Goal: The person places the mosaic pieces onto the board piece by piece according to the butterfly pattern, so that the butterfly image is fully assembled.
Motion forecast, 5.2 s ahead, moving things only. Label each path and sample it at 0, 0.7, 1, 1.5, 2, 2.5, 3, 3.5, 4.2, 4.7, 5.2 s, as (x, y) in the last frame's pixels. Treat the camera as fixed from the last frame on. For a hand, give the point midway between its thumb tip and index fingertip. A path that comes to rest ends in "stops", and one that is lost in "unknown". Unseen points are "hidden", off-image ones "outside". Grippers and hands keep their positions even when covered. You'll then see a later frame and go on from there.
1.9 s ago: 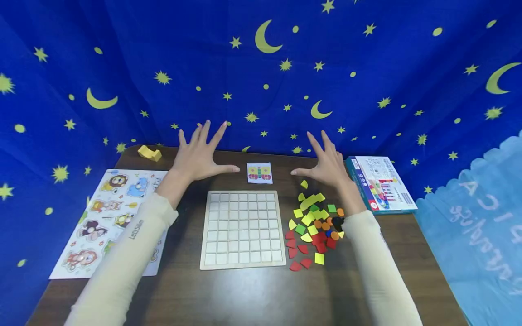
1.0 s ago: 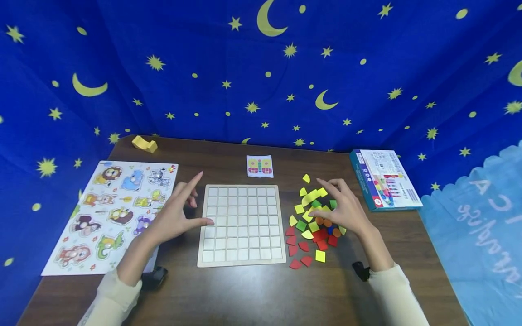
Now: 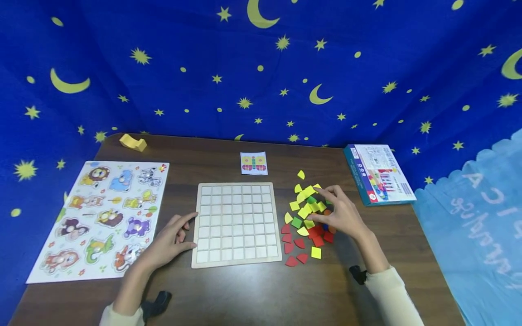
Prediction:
yellow quarter-circle tile: (298, 188) (298, 188) (298, 188) (298, 188) (296, 188) (289, 185) (262, 189) (226, 193) (204, 201) stops
right hand: (310, 204) (304, 190) (299, 187) (297, 189) (297, 190) (291, 188) (263, 190) (227, 195) (205, 202) (204, 202) (220, 193)

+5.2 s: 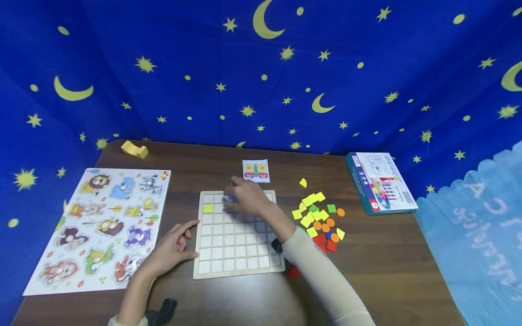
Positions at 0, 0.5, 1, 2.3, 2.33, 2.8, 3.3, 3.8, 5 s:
yellow square tile: (308, 201) (307, 201) (307, 200) (287, 196) (284, 196) (241, 203) (218, 207) stops
right hand: (222, 201) (274, 191) (304, 201) (287, 199) (284, 199) (241, 204) (218, 209) (217, 210) (307, 195)

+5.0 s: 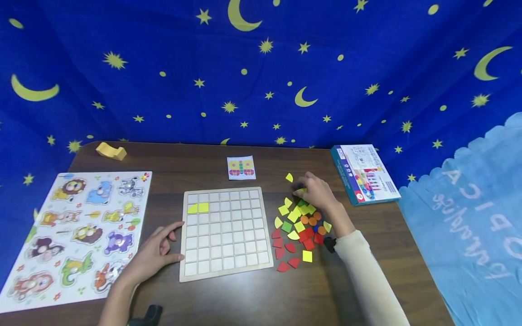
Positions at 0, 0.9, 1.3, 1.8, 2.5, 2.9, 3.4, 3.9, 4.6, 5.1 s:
yellow quarter-circle tile: (290, 177) (287, 177) (284, 179) (264, 184) (216, 205) stops
right hand: (293, 190) (285, 179) (283, 180) (262, 186) (215, 207) (210, 208) (209, 209) (228, 199) (289, 193) (313, 206)

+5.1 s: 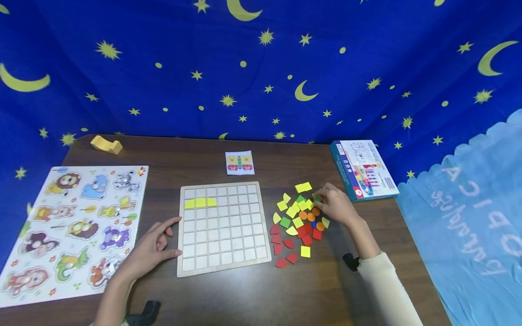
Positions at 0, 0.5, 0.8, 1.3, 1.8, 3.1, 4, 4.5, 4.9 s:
orange round tile: (316, 212) (316, 212) (315, 211) (295, 201) (247, 197) (221, 201) stops
right hand: (312, 202) (315, 213) (314, 214) (295, 204) (247, 200) (220, 203) (285, 195) (285, 199) (287, 201)

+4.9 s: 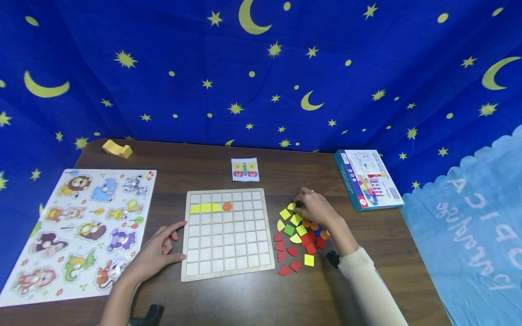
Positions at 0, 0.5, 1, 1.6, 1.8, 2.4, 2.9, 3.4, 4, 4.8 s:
yellow quarter-circle tile: (291, 206) (285, 203) (261, 204) (241, 205) stops
right hand: (292, 208) (287, 206) (263, 205) (243, 206) (240, 206) (238, 207) (249, 201) (284, 195) (304, 197) (301, 199)

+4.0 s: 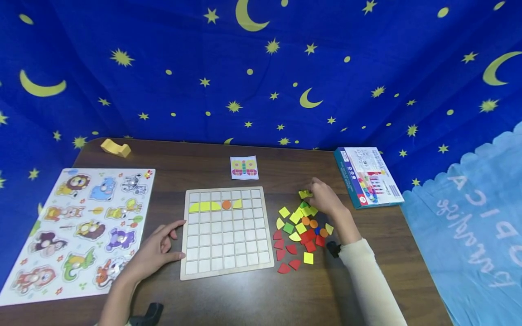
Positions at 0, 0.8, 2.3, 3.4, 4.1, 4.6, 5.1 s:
yellow square tile: (303, 194) (302, 195) (245, 203) stops
right hand: (304, 195) (301, 197) (244, 205) (301, 203) (303, 223) (297, 239) (292, 237)

